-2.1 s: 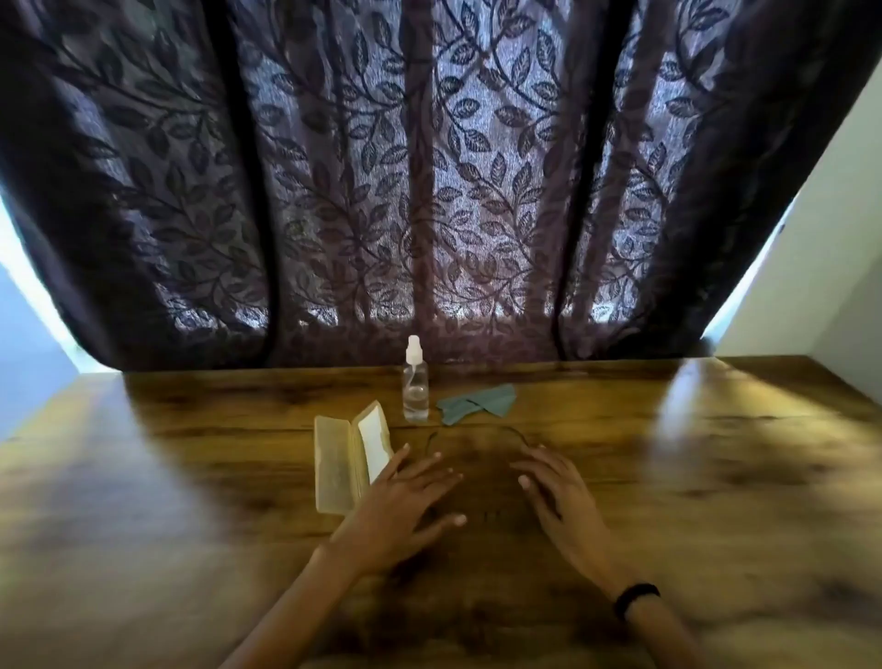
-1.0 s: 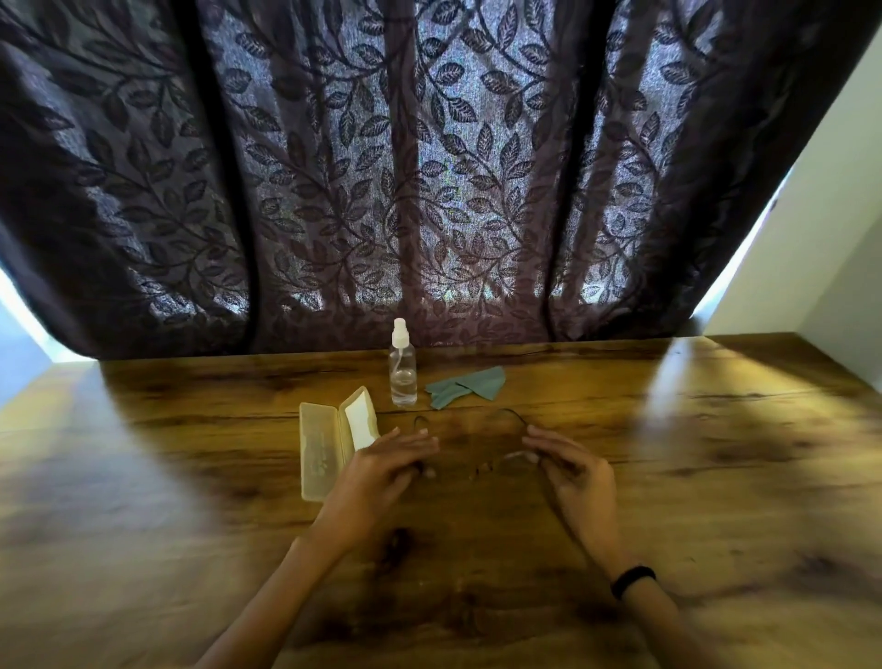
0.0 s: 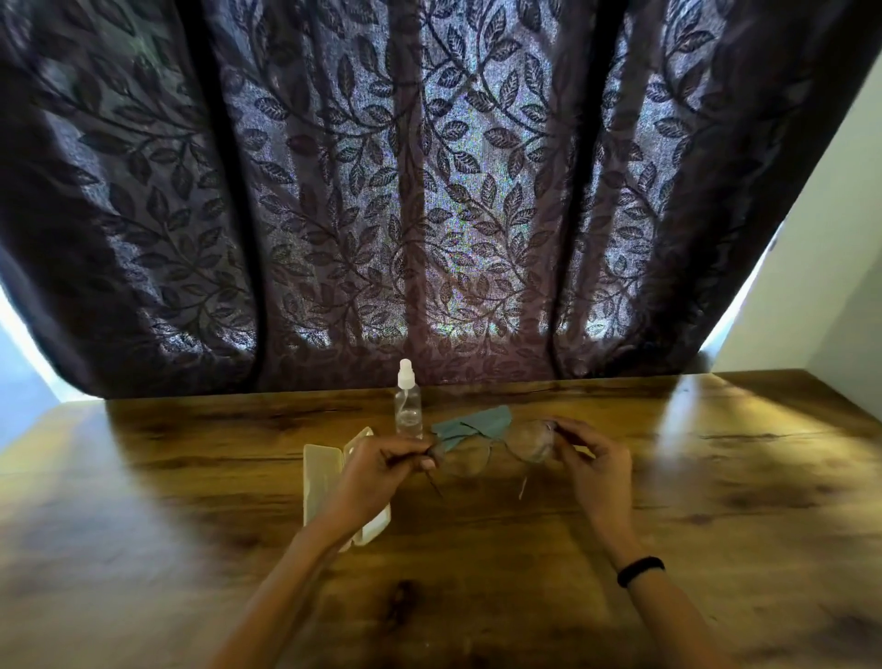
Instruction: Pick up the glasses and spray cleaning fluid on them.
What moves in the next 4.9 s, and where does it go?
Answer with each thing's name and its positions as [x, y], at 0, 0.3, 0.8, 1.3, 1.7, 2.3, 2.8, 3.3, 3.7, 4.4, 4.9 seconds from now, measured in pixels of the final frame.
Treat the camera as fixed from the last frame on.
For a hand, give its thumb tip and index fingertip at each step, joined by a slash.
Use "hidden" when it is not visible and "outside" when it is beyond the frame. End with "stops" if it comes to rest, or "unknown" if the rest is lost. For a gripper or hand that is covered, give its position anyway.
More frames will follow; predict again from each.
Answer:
thin-framed eyeglasses: [493, 443] [468, 423] [365, 371] [351, 367] [395, 358] [477, 366] [480, 374] [479, 375] stops
clear spray bottle with white nozzle: [408, 407] [408, 407] [408, 407] [419, 402] [517, 383] [500, 453] [492, 454] [489, 452] [561, 427] [559, 429] [555, 445]
left hand: [418, 461]/[438, 443] [406, 456]/[420, 440] [306, 418]/[317, 396] [293, 413]/[307, 393] [335, 399]/[347, 383] [400, 380]/[421, 369] [399, 385]/[415, 367] [400, 385]/[417, 368] [398, 388]/[413, 371] [394, 391]/[408, 372] [390, 392]/[407, 370]
right hand: [548, 439]/[547, 412] [531, 415]/[535, 381] [441, 393]/[444, 378] [417, 406]/[419, 391] [506, 377]/[537, 323] [458, 454]/[476, 363] [452, 452]/[470, 363] [462, 444]/[474, 361] [530, 418]/[546, 336] [540, 438]/[596, 362] [546, 425]/[575, 387]

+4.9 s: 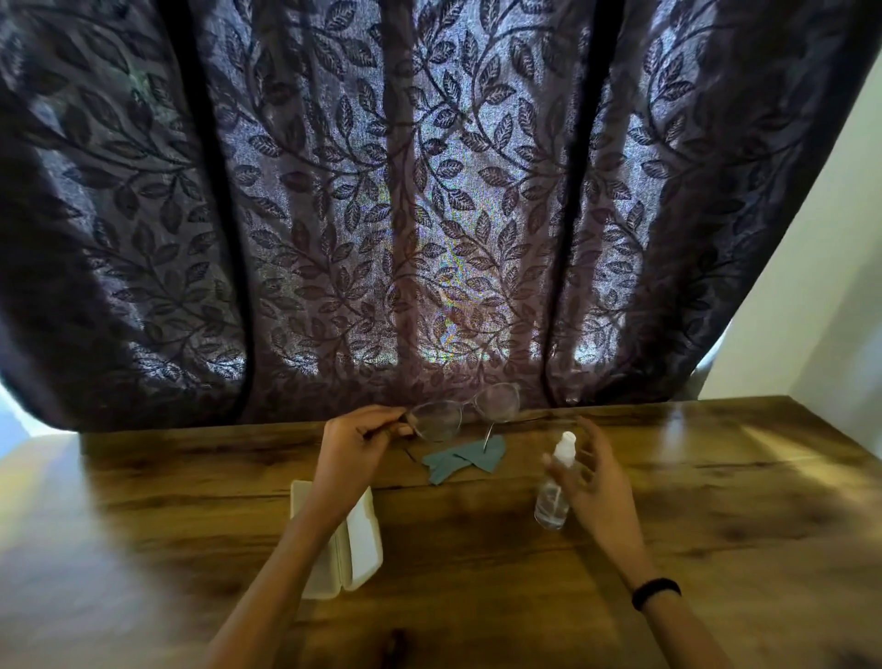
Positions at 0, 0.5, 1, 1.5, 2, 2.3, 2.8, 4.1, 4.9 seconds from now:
thin-framed eyeglasses: [467, 407] [438, 385] [415, 402] [435, 414] [416, 424] [419, 425] [424, 420] [432, 416] [424, 418]
clear spray bottle with white nozzle: [557, 486] [554, 496] [554, 496] [554, 496] [554, 496] [554, 487] [503, 500] [505, 463] [548, 478]
left hand: [383, 426]/[400, 403] [380, 421]/[401, 406] [384, 411]/[381, 385] [403, 425]/[410, 414] [365, 438]/[373, 429] [364, 442]/[376, 434] [365, 436]/[376, 427] [376, 435]/[385, 422] [370, 437]/[377, 424]
right hand: [542, 458]/[569, 418] [522, 423]/[525, 415] [517, 409]/[517, 411] [495, 430]/[499, 431] [552, 451]/[556, 418] [535, 484]/[566, 427] [477, 495]/[494, 417] [472, 456]/[489, 378] [530, 475]/[549, 412]

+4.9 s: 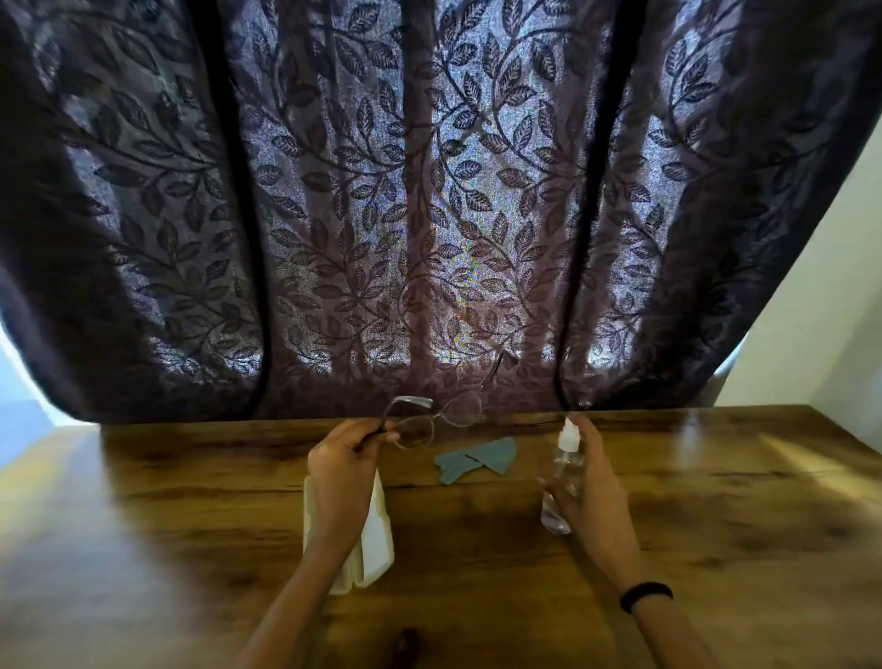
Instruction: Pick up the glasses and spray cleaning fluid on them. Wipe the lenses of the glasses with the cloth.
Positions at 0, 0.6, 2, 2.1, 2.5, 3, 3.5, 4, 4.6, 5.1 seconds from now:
thin-framed eyeglasses: [438, 418] [432, 421] [411, 414] [412, 414] [423, 416] [435, 409] [435, 413] [439, 413] [438, 408] [438, 404]
teal cleaning cloth: [475, 459] [475, 459] [462, 459] [459, 469] [465, 458] [432, 438] [413, 443] [418, 440] [433, 431] [434, 426]
left hand: [384, 435]/[391, 423] [383, 438]/[385, 424] [366, 439]/[364, 422] [366, 443]/[365, 424] [381, 443]/[379, 425] [391, 442]/[393, 423] [388, 444]/[390, 419] [392, 441]/[393, 420] [396, 434]/[401, 418] [392, 436]/[404, 413]
right hand: [543, 478]/[564, 415] [549, 476]/[592, 421] [484, 448]/[483, 450] [479, 445]/[476, 449] [484, 422]/[489, 431] [446, 424]/[438, 411] [410, 458]/[417, 430] [416, 455]/[417, 416] [432, 456]/[453, 389] [442, 459]/[458, 386]

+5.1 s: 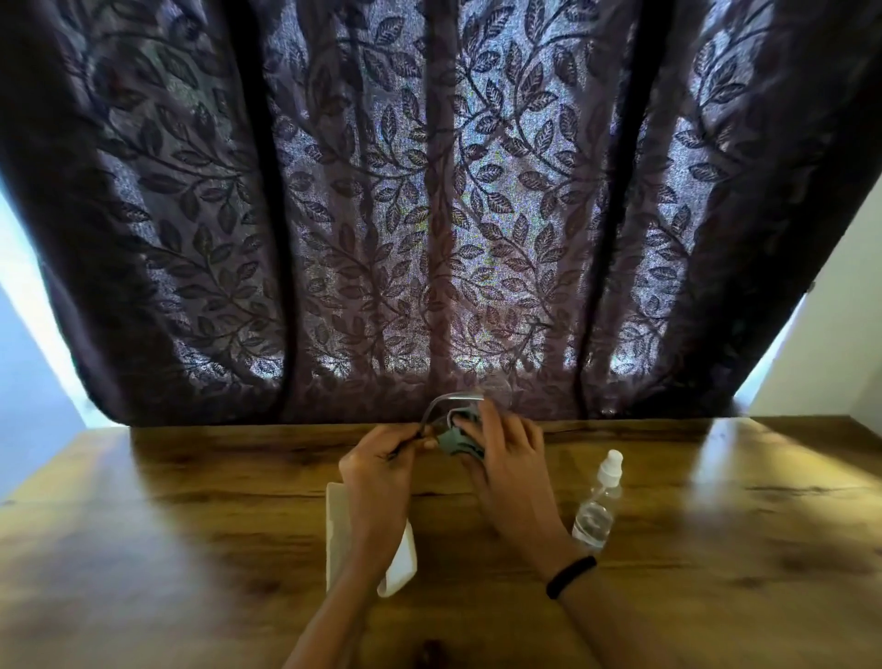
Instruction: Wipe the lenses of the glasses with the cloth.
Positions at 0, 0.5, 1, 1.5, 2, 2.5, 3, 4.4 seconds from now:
teal cleaning cloth: [459, 436] [459, 436] [455, 439] [443, 452] [463, 449] [446, 450] [459, 437] [532, 421]
right hand: [465, 468]/[482, 395] [466, 461]/[480, 400] [455, 455]/[471, 396] [446, 461]/[444, 401] [477, 463]/[465, 398] [456, 467]/[460, 402] [459, 454]/[472, 388] [519, 426]/[522, 408]

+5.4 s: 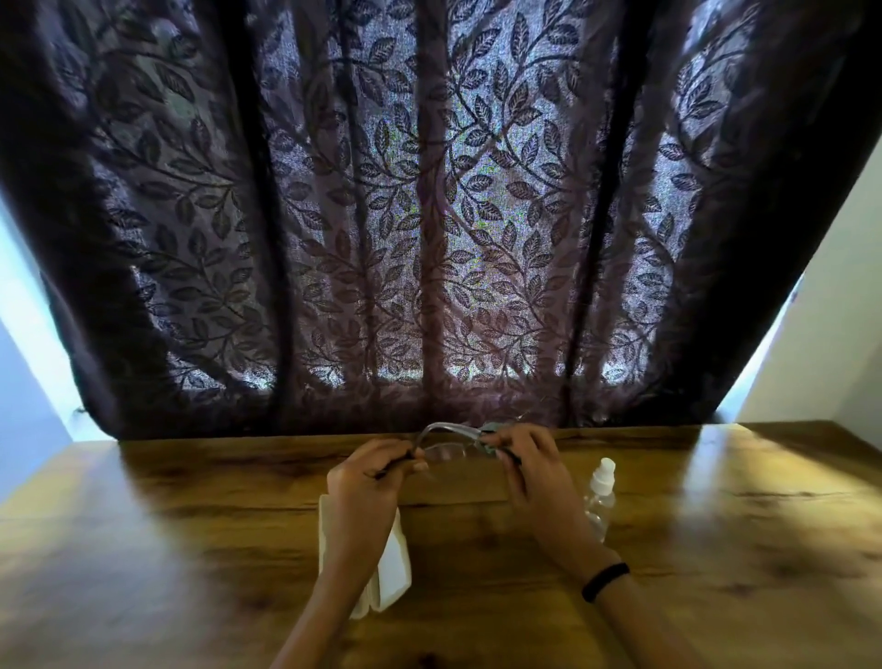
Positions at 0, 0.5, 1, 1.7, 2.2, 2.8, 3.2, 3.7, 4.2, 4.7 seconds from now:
thin-framed eyeglasses: [469, 443] [466, 442] [471, 439] [465, 440] [468, 441] [468, 439] [469, 441] [464, 446] [450, 438] [461, 440]
teal cleaning cloth: [496, 437] [494, 437] [501, 432] [512, 457] [499, 452] [513, 449] [506, 446] [513, 455] [516, 535] [509, 532]
left hand: [413, 465]/[423, 446] [407, 461]/[418, 443] [411, 462]/[420, 440] [410, 458]/[419, 439] [414, 460]/[424, 441] [410, 460]/[426, 446] [415, 462]/[427, 442] [417, 467]/[421, 447] [396, 469]/[401, 448] [401, 465]/[407, 450]
right hand: [501, 451]/[490, 438] [503, 448]/[493, 436] [506, 446]/[499, 427] [495, 470]/[503, 447] [482, 455]/[489, 424] [500, 459]/[507, 410] [496, 460]/[508, 399] [511, 457]/[511, 430] [507, 517]/[509, 508] [522, 417]/[511, 412]

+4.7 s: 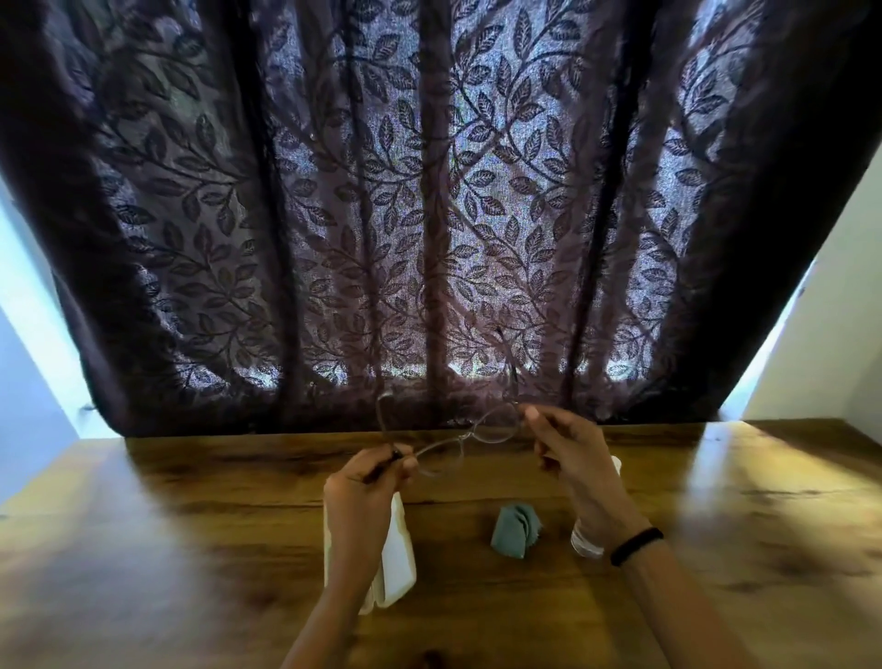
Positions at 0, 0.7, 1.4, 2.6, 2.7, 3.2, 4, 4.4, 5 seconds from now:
thin-framed eyeglasses: [466, 437] [463, 461] [479, 486] [451, 407] [450, 404] [459, 398] [467, 394] [461, 396] [457, 407]
teal cleaning cloth: [515, 530] [515, 530] [515, 530] [518, 508] [519, 461] [448, 422] [440, 423] [465, 411] [542, 403]
left hand: [405, 462]/[412, 448] [418, 485]/[418, 483] [462, 442]/[468, 403] [394, 438]/[406, 418] [394, 437]/[407, 415] [405, 435]/[415, 408] [411, 435]/[421, 410] [416, 428]/[422, 405] [406, 440]/[408, 418]
right hand: [527, 414]/[516, 409] [498, 404]/[502, 415] [470, 435]/[478, 435] [505, 496]/[501, 486] [500, 460]/[511, 442] [459, 436]/[443, 412] [439, 448]/[442, 423] [468, 427]/[471, 401] [529, 407]/[548, 383]

